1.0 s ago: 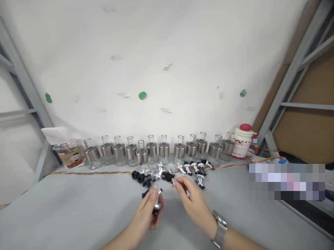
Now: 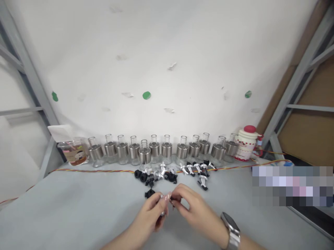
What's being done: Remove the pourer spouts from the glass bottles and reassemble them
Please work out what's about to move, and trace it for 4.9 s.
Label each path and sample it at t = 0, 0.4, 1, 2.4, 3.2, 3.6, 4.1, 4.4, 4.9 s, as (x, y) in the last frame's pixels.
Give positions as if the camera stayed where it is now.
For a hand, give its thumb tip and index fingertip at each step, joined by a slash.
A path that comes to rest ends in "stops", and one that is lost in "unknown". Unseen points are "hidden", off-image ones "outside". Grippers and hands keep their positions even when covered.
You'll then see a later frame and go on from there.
silver and black pourer spout: (163, 208) (162, 209) (158, 200) (168, 214) (166, 215) (166, 215) (166, 217) (166, 216) (168, 219)
small black spout cap strip: (171, 200) (171, 200) (170, 200) (172, 209) (170, 205) (170, 202) (171, 206) (172, 203) (173, 205)
left hand: (167, 194)/(165, 209) (171, 195)/(168, 210) (170, 195)/(166, 207) (168, 204)/(171, 221) (167, 201)/(171, 218) (166, 198)/(170, 216) (165, 198)/(172, 217) (166, 199)/(173, 218) (167, 200)/(175, 214)
right hand: (175, 200)/(173, 202) (177, 203)/(173, 205) (178, 197)/(179, 201) (176, 202)/(179, 209) (173, 201)/(175, 199) (175, 201)/(174, 206) (179, 205)/(174, 210) (179, 202)/(177, 209) (179, 206)/(175, 210)

